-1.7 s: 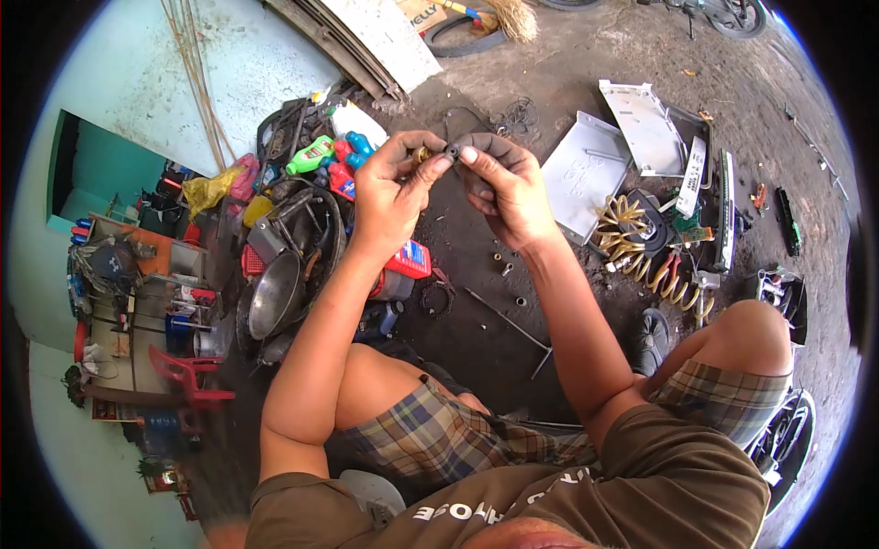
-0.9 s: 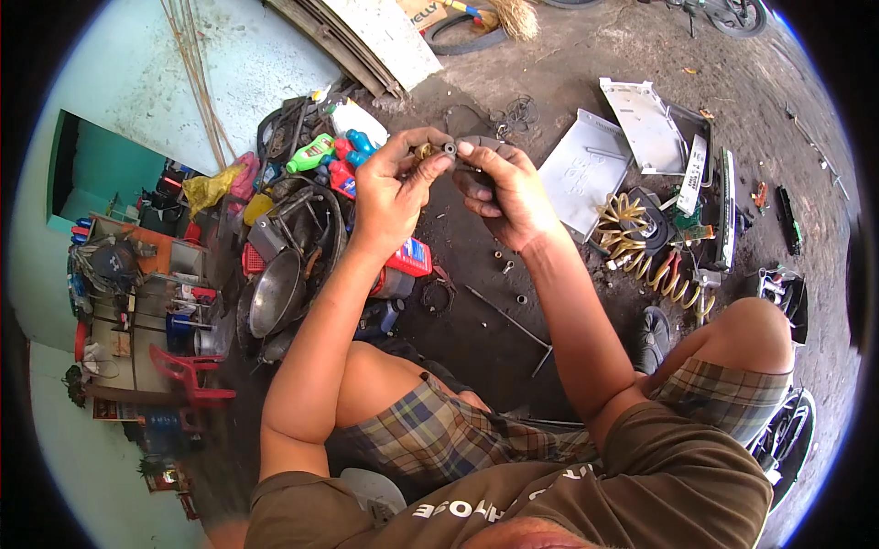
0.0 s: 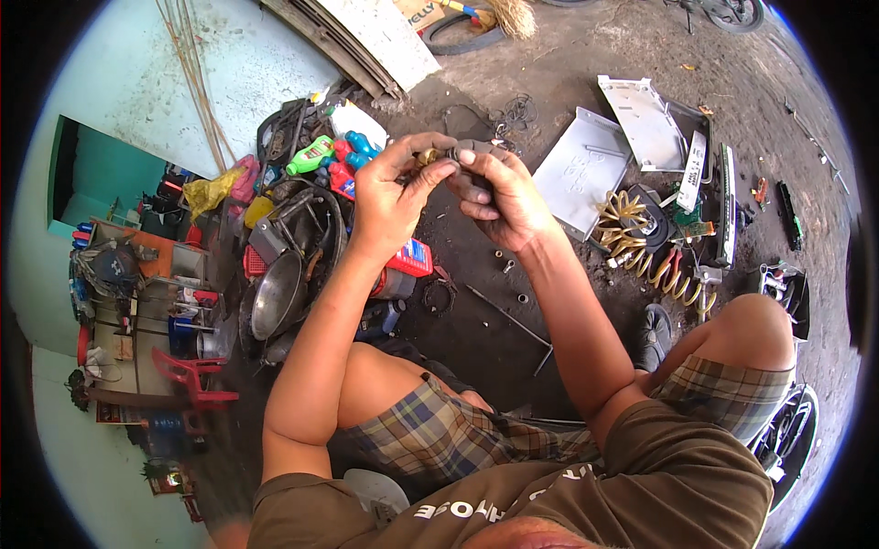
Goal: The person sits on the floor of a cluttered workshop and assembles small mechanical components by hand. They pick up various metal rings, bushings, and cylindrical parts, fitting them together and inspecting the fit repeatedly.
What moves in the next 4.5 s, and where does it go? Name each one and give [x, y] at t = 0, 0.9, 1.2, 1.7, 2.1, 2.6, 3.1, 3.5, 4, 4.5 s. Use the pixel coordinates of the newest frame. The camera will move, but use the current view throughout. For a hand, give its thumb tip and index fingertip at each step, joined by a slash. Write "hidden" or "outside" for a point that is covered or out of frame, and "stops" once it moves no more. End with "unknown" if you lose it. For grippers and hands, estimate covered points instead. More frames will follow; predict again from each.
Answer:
brass fitting: [426, 158] [419, 157] [420, 159] [418, 160] [410, 161] [408, 162] [435, 160] [437, 174] hidden hidden
black rubber bushing: [452, 154] [445, 153] [442, 155] [444, 154] [443, 152] [446, 152] [470, 158] hidden hidden hidden
left hand: [451, 166]/[448, 141] [448, 164]/[443, 149] [449, 166]/[444, 150] [448, 167]/[442, 143] [442, 166]/[435, 149] [439, 164]/[432, 144] [463, 160]/[458, 156] [464, 175]/[465, 178] [448, 184]/[451, 193] [446, 181]/[450, 194]
right hand: [468, 150]/[456, 164] [462, 152]/[455, 163] [459, 153]/[455, 167] [458, 150]/[458, 165] [463, 148]/[455, 162] [461, 152]/[457, 164] [475, 162]/[476, 160] [494, 186]/[499, 183] [526, 269]/[539, 264] [534, 261]/[541, 261]

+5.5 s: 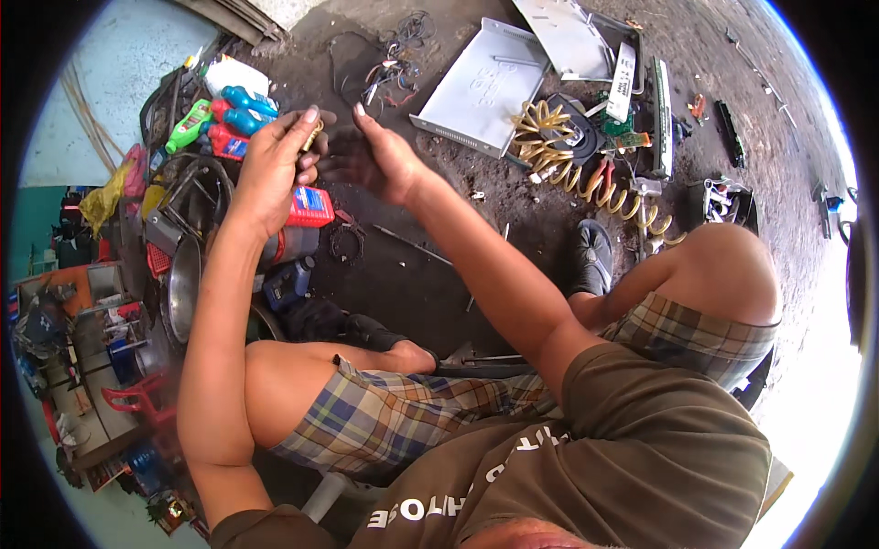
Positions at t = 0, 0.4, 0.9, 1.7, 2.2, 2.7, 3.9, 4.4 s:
brass fitting: [312, 135] [333, 128] [310, 125] [335, 134] [324, 130] [295, 139] [279, 133] [278, 135]
silver cylindrical coupler body: hidden [333, 150] [354, 137] [358, 132] hidden hidden [308, 112] [318, 115]
silver threaded ring: [436, 229] [436, 229] [436, 229] [436, 229] [436, 229] [421, 218] [323, 107] [328, 110]
left hand: [315, 112]/[334, 120] [330, 106]/[350, 108] [312, 106]/[326, 106] [372, 141]/[361, 116] [363, 123]/[359, 119] [344, 115]/[344, 115] [327, 122]/[321, 101] [333, 131]/[321, 94]
right hand: [362, 107]/[330, 138] [362, 111]/[326, 117] [369, 102]/[317, 124] [388, 69]/[329, 96] [391, 122]/[389, 128] [423, 216]/[427, 206] [347, 116]/[346, 102] [347, 117]/[348, 103]

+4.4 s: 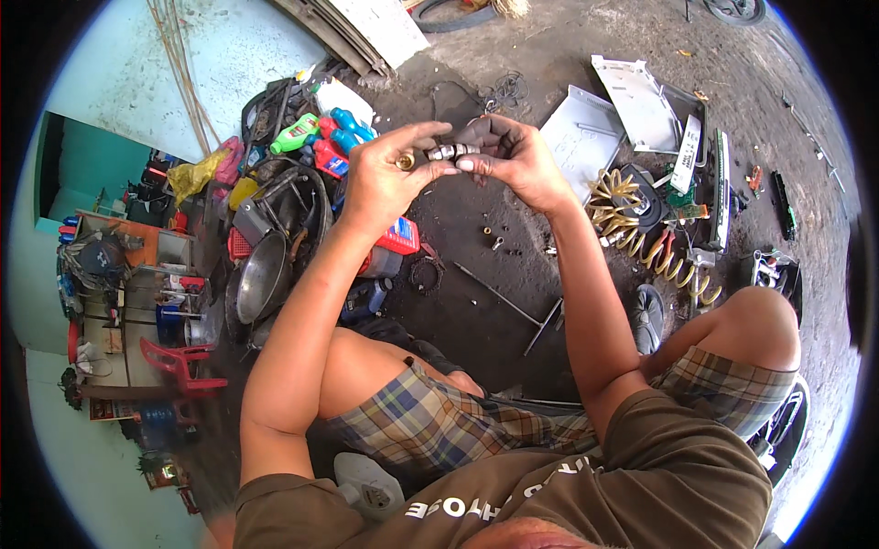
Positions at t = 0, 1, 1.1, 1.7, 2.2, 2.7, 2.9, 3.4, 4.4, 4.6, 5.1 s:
silver cylindrical coupler body: [439, 152] [443, 157] [443, 158] [447, 158] [439, 162] [426, 155] [420, 158] [429, 155] [410, 164] [416, 162] [407, 161]
left hand: [450, 168]/[445, 136] [448, 167]/[444, 157] [450, 167]/[444, 155] [447, 167]/[443, 153] [446, 168]/[438, 151] [445, 166]/[433, 151] [441, 165]/[430, 153] [435, 156]/[434, 147] [436, 163]/[433, 152] [442, 161]/[444, 144] [438, 160]/[432, 147]
right hand: [463, 160]/[464, 149] [464, 165]/[460, 139] [464, 163]/[462, 140] [459, 157]/[458, 143] [453, 143]/[465, 158] [458, 131]/[462, 173] [452, 136]/[460, 179] [456, 138]/[450, 180] [456, 137]/[457, 162] [452, 137]/[459, 156] [449, 144]/[462, 139]

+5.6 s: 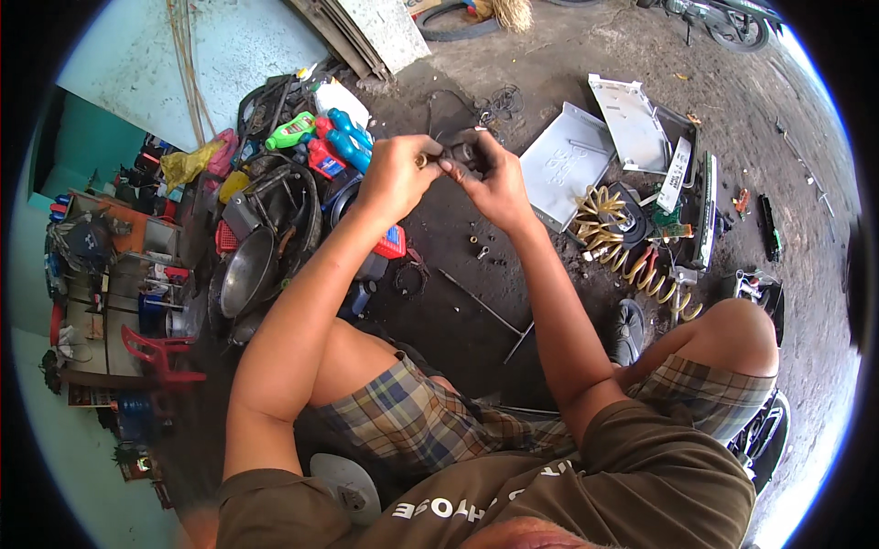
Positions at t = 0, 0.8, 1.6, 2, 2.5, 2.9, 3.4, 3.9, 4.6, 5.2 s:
brass fitting: [422, 161] [419, 157] [407, 156] [407, 160] [399, 153] [403, 157] [408, 161] [412, 166] [415, 165] hidden
black rubber bushing: [501, 262] [501, 262] [501, 262] [501, 262] [501, 262] [501, 262] [501, 262] [501, 262] [487, 231] [469, 194]
silver cylindrical coupler body: [448, 155] [461, 142] [461, 139] [456, 147] [497, 256] [506, 285] stops
silver threaded ring: hidden [469, 145] [464, 139] hidden hidden hidden [512, 275] stops
left hand: [443, 164]/[439, 153] [444, 154]/[442, 142] [443, 157]/[443, 134] [448, 163]/[446, 141] [440, 143]/[434, 149] [447, 162]/[444, 161] [414, 171]/[434, 158] [427, 166]/[437, 151] [430, 166]/[441, 148] [412, 165]/[438, 150]
right hand: [442, 159]/[466, 159] [444, 154]/[467, 146] [480, 136]/[455, 141] [473, 141]/[448, 156] [472, 180]/[476, 185] [509, 274]/[518, 269] [505, 232]/[505, 225] [499, 240]/[501, 227] [505, 255]/[506, 246] [481, 190]/[475, 183]

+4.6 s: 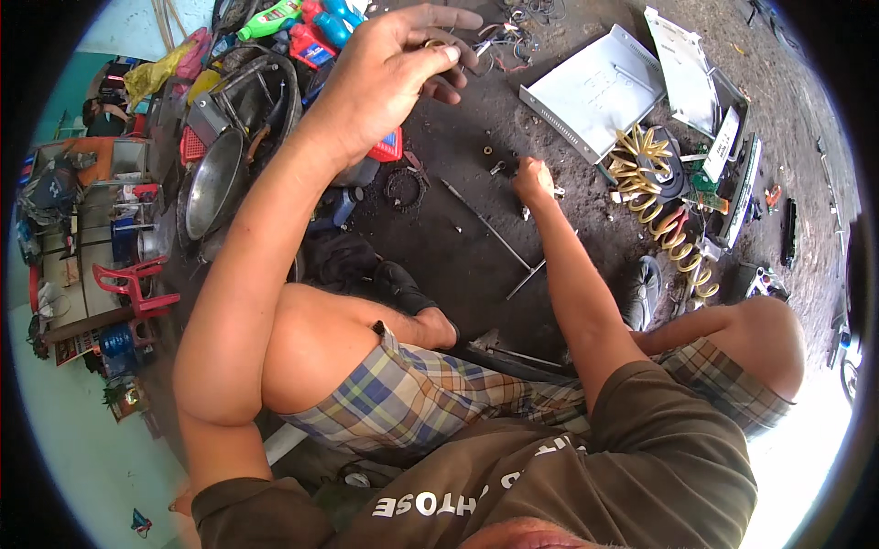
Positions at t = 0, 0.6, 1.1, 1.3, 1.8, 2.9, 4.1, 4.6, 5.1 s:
brass fitting: [433, 45] hidden hidden hidden [396, 21] [397, 15] [391, 7] [389, 9] [378, 12]
black rubber bushing: [511, 147] [501, 99] [521, 37] [525, 28] [509, 26] outside outside outside outside
left hand: [458, 49]/[476, 28] [427, 43]/[472, 29] [477, 39]/[491, 27] [486, 34]/[497, 21] [470, 38]/[467, 18] [480, 24]/[484, 1] [472, 28]/outside [484, 30]/outside [483, 22]/outside
right hand: [517, 174]/[519, 164] [512, 96]/[504, 86] [523, 50]/[503, 37] [524, 42]/[504, 37] [513, 37]/[494, 28] [528, 19]/[492, 10] [515, 19]/outside [515, 15]/[512, 2] [522, 14]/outside

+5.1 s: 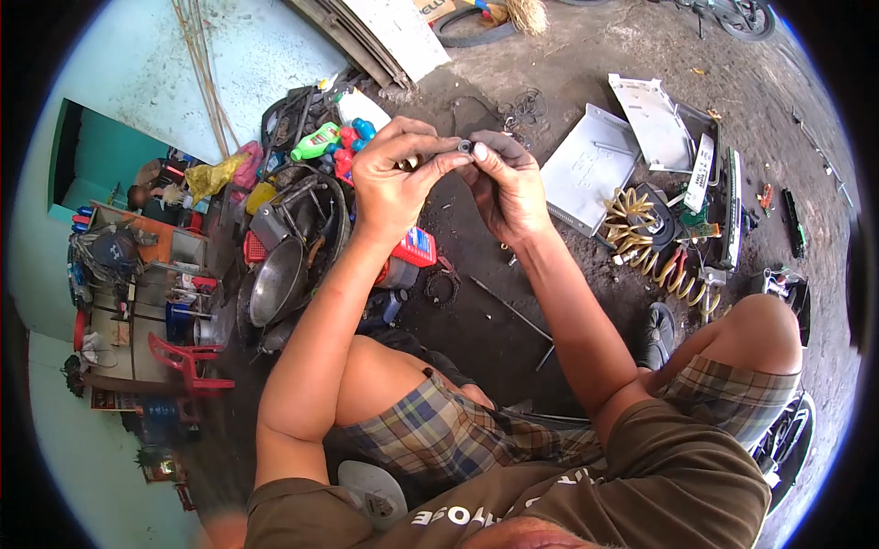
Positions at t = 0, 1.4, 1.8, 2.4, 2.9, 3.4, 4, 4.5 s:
brass fitting: [405, 165] [400, 165] [404, 167] [409, 166] [422, 172] [415, 185] [408, 186] hidden
black rubber bushing: [464, 145] [462, 146] [461, 147] [461, 147] hidden hidden [459, 168] [436, 116]
left hand: [462, 162]/[454, 142] [454, 158]/[446, 138] [460, 158]/[451, 138] [454, 157]/[451, 137] [474, 160]/[468, 151] [462, 175]/[461, 165] [456, 175]/[458, 158] [428, 120]/[438, 117]
right hand: [483, 149]/[478, 137] [479, 154]/[473, 138] [479, 151]/[475, 136] [475, 149]/[469, 138] [532, 204]/[540, 200] [515, 233]/[511, 225] [493, 200]/[495, 198] [480, 130]/[480, 115]

